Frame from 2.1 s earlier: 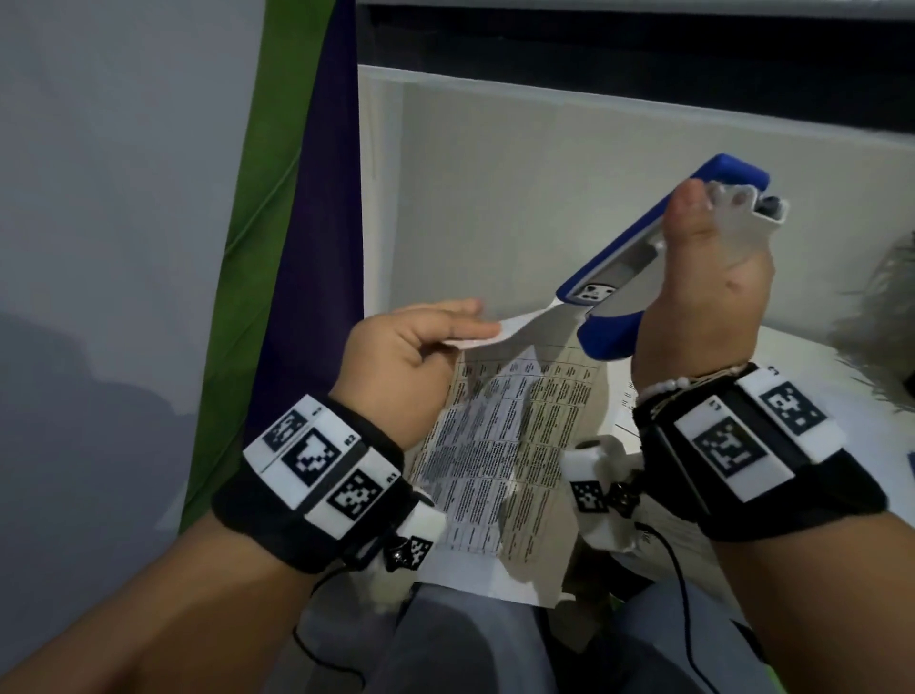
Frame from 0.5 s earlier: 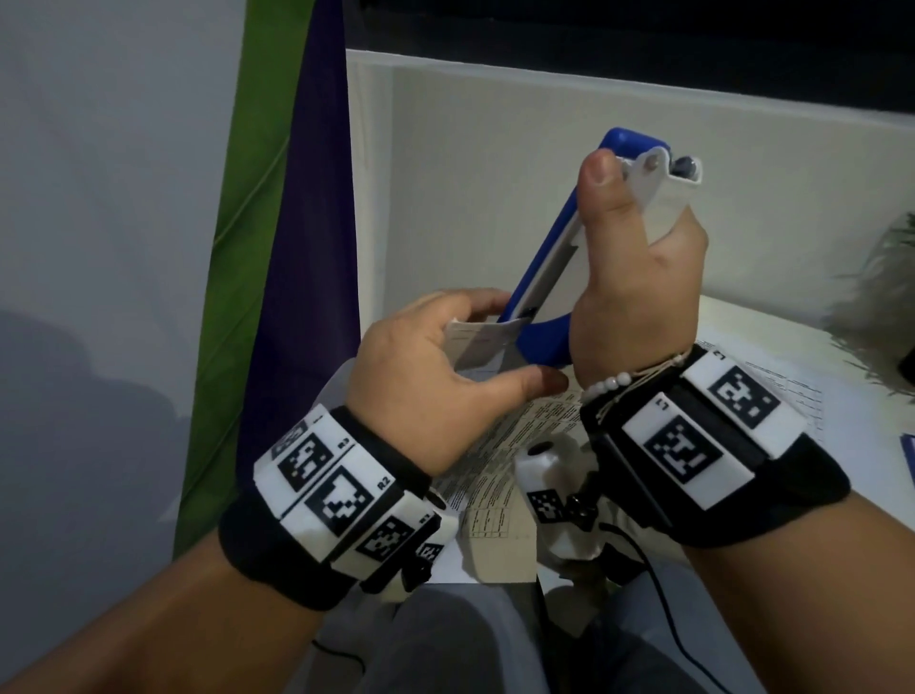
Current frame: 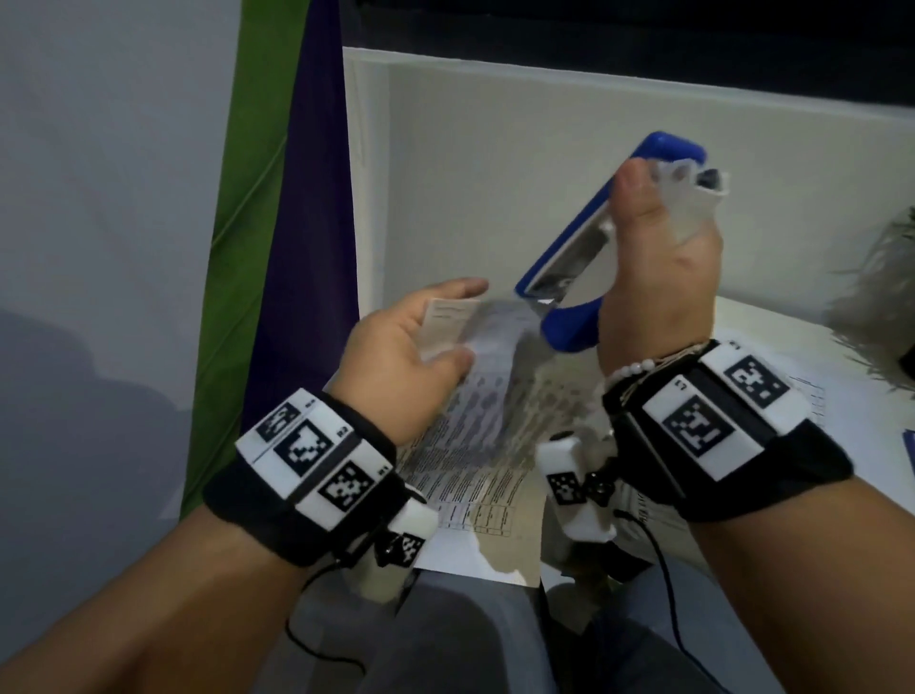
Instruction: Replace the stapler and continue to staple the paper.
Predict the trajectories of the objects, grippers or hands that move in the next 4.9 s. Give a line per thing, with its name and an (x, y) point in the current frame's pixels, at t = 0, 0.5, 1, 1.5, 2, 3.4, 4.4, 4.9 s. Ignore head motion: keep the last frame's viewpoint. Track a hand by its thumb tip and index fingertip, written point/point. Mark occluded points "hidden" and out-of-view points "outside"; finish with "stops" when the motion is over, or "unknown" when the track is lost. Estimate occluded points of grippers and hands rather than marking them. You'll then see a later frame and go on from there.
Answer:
blue and white stapler: (603, 243) (677, 352) (665, 369) (666, 371) (663, 369) (730, 396) (684, 220) (608, 238)
printed paper sheet: (493, 436) (478, 457) (380, 379) (357, 399) (387, 396) hidden hidden hidden
printed paper sheet: (808, 393) (808, 393) (808, 393) (808, 393) (808, 393) (775, 346) (878, 530) (573, 487)
left hand: (477, 350)/(496, 289) (476, 395)/(497, 362) (292, 278)/(316, 237) (315, 375)/(331, 344) (358, 387)/(370, 370) (528, 344)/(521, 333) (576, 312)/(583, 285) (624, 395)/(577, 315)
right hand: (631, 158)/(629, 197) (720, 297)/(712, 310) (702, 322)/(683, 347) (695, 321)/(676, 341) (689, 320)/(671, 342) (781, 340)/(742, 364) (711, 114)/(688, 160) (632, 133)/(631, 195)

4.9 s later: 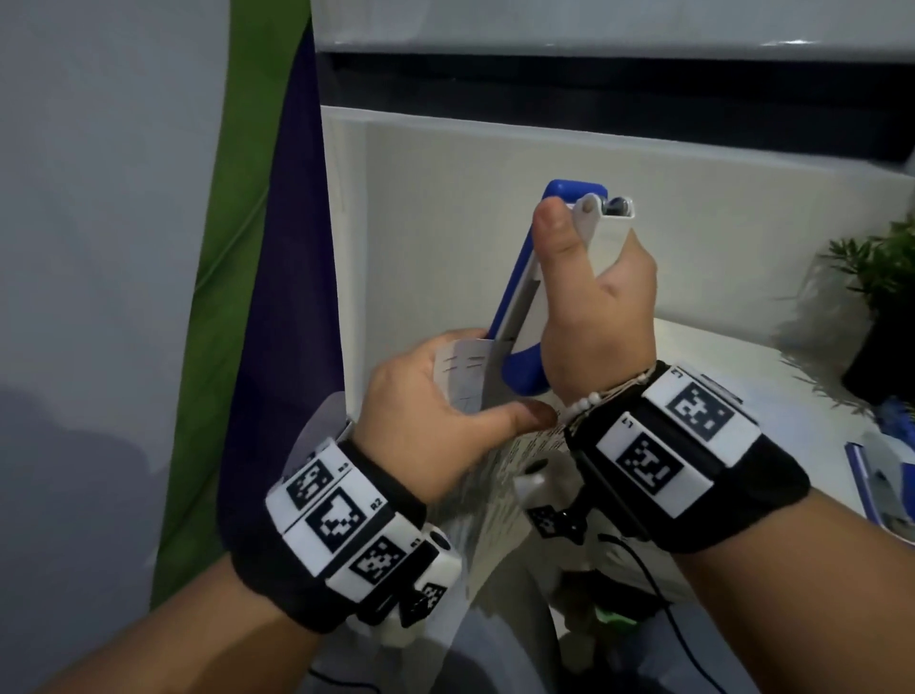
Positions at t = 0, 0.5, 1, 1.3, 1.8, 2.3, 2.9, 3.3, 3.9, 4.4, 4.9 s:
blue and white stapler: (536, 286) (550, 297) (655, 308) (665, 292) (565, 297) (536, 312) (542, 317) (648, 295) (625, 298) (602, 294) (609, 304)
printed paper sheet: (493, 501) (494, 464) (506, 458) (508, 452) (498, 479) (487, 498) (491, 480) (503, 472) (508, 483) stops
left hand: (558, 421)/(519, 351) (501, 408)/(518, 341) (454, 384)/(489, 367) (466, 366)/(489, 366) (499, 371)/(503, 365) (552, 425)/(514, 365) (521, 418)/(517, 344) (465, 379)/(490, 345) (473, 356)/(495, 370) (486, 354)/(509, 325) (504, 393)/(538, 351)
right hand: (546, 203)/(552, 251) (563, 204)/(565, 260) (702, 235)/(685, 263) (712, 215)/(696, 249) (580, 209)/(577, 246) (546, 228)/(547, 271) (546, 237)/(558, 273) (688, 224)/(678, 248) (646, 226)/(646, 248) (630, 208)/(618, 254) (619, 224)/(619, 273)

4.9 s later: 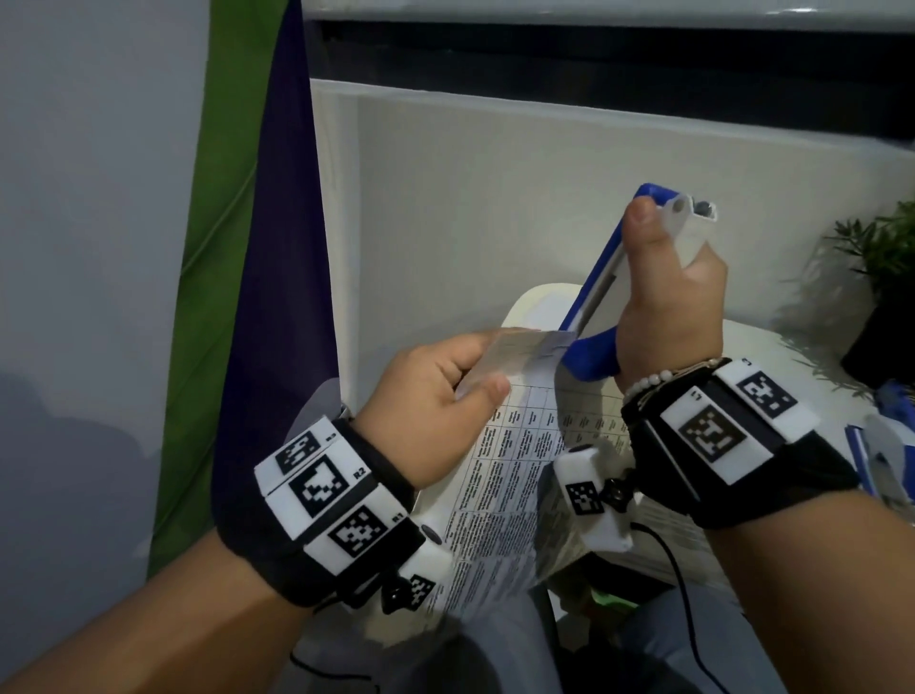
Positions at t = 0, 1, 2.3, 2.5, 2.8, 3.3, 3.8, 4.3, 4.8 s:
blue and white stapler: (620, 282) (633, 297) (692, 291) (673, 329) (628, 383) (626, 384) (627, 384) (628, 384) (646, 390)
printed paper sheet: (515, 472) (521, 461) (510, 461) (449, 433) (319, 360) (323, 426) (336, 435) hidden hidden
printed paper sheet: (625, 376) (625, 376) (625, 376) (625, 376) (625, 376) (625, 376) (625, 376) (625, 376) (576, 344)
left hand: (509, 376)/(545, 331) (484, 345)/(511, 341) (482, 366)/(512, 346) (365, 309)/(379, 278) (219, 284)/(232, 269) (267, 401)/(282, 376) (298, 432)/(300, 424) (431, 391)/(422, 384) (480, 334)/(484, 330)
right hand: (633, 196)/(631, 249) (651, 225)/(652, 247) (742, 227)/(728, 245) (740, 266)/(710, 287) (671, 331)/(640, 357) (662, 334)/(641, 355) (663, 340)/(640, 359) (658, 341)/(638, 351) (703, 326)/(645, 343)

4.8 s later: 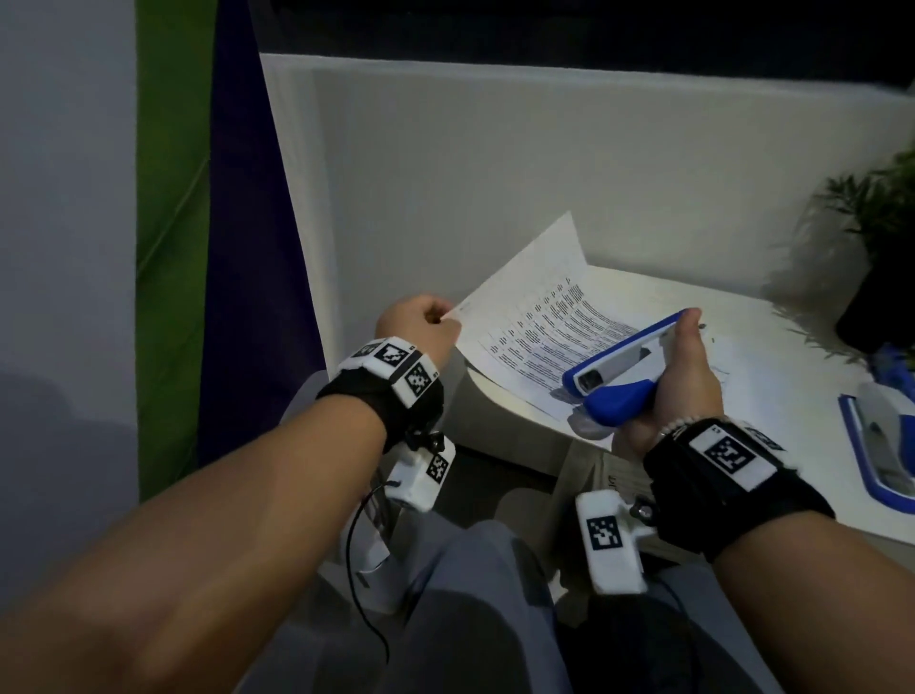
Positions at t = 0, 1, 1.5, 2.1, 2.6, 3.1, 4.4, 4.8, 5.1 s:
blue and white stapler: (629, 371) (567, 259) (539, 274) (584, 266) (680, 272) (602, 245) (621, 229) (609, 259) (572, 270)
printed paper sheet: (555, 326) (496, 510) (479, 520) (482, 479) (477, 478) (488, 474) (472, 455) (468, 463) (460, 468)
left hand: (454, 321)/(457, 316) (465, 329)/(480, 300) (568, 423)/(508, 324) (438, 356)/(465, 303) (424, 368)/(466, 332) (450, 347)/(483, 304) (419, 346)/(441, 289) (417, 366)/(451, 342) (413, 367)/(449, 343)
right hand: (686, 300)/(627, 321) (604, 137)/(586, 219) (574, 156)/(565, 240) (624, 178)/(613, 210) (752, 189)/(727, 214) (643, 140)/(623, 182) (676, 116)/(659, 177) (647, 159)/(639, 194) (596, 176)/(599, 211)

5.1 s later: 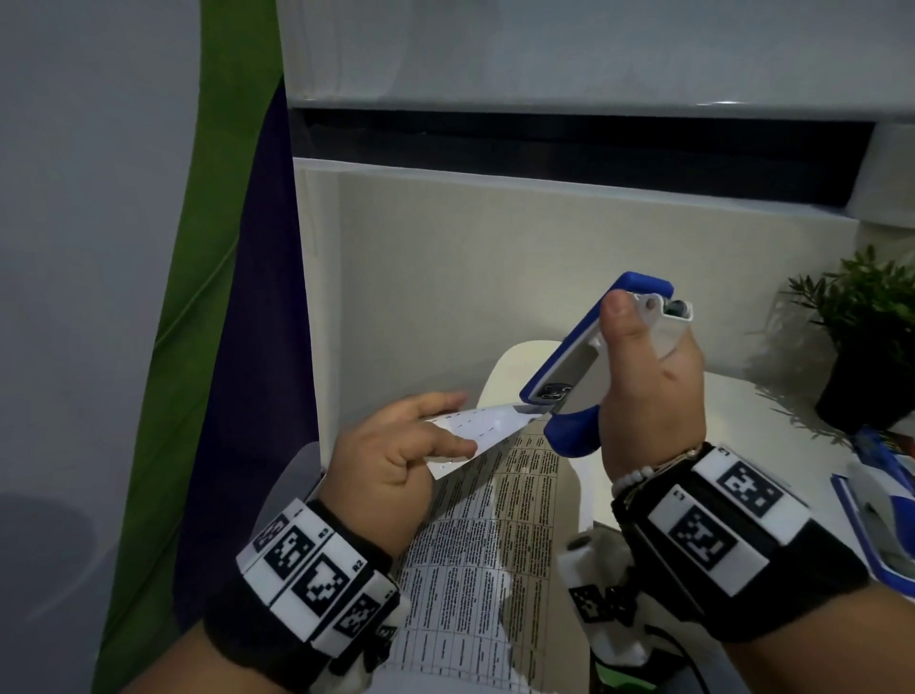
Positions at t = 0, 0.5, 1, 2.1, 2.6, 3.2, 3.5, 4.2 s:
blue and white stapler: (592, 365) (563, 328) (535, 353) (520, 345) (469, 373) (619, 350) (627, 364) (524, 394)
printed paper sheet: (483, 551) (476, 530) (465, 534) (464, 565) (434, 588) (453, 556) (473, 573) (457, 567)
left hand: (434, 446)/(473, 424) (421, 407)/(445, 366) (424, 410)/(442, 388) (495, 439)/(462, 339) (505, 463)/(476, 431) (435, 417)/(467, 424) (446, 449)/(479, 466) (474, 435)/(493, 391)
right hand: (612, 291)/(612, 315) (583, 266)/(586, 284) (556, 289)/(557, 308) (532, 263)/(534, 309) (470, 295)/(481, 349) (661, 284)/(653, 304) (668, 310)/(663, 328) (532, 318)/(527, 343)

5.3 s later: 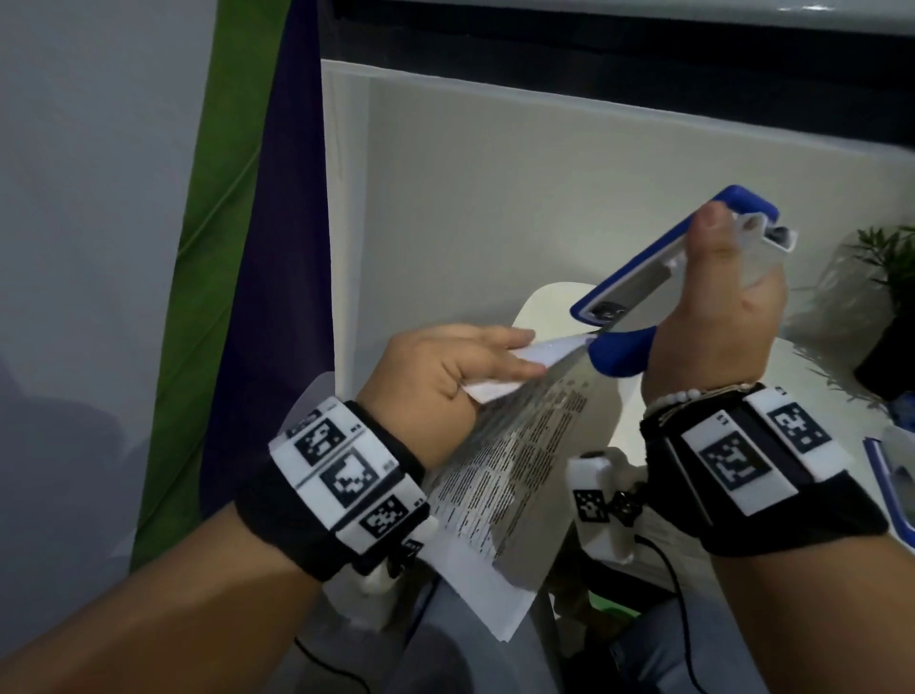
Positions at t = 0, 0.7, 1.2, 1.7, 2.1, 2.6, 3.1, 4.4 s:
blue and white stapler: (668, 282) (653, 315) (635, 314) (606, 302) (680, 300) (678, 313) (646, 300) (660, 348)
printed paper sheet: (512, 465) (529, 468) (522, 471) (504, 456) (496, 473) (511, 467) (515, 468) (487, 430)
left hand: (485, 393)/(537, 342) (538, 376)/(551, 347) (504, 361)/(562, 347) (488, 337)/(492, 329) (493, 383)/(507, 375) (481, 347)/(516, 324) (515, 354)/(541, 332) (436, 327)/(454, 301)
right hand: (719, 207)/(704, 231) (684, 251)/(680, 255) (666, 241)/(656, 272) (624, 223)/(631, 256) (734, 232)/(717, 266) (715, 261)/(721, 262) (674, 230)/(677, 251) (710, 287)/(699, 304)

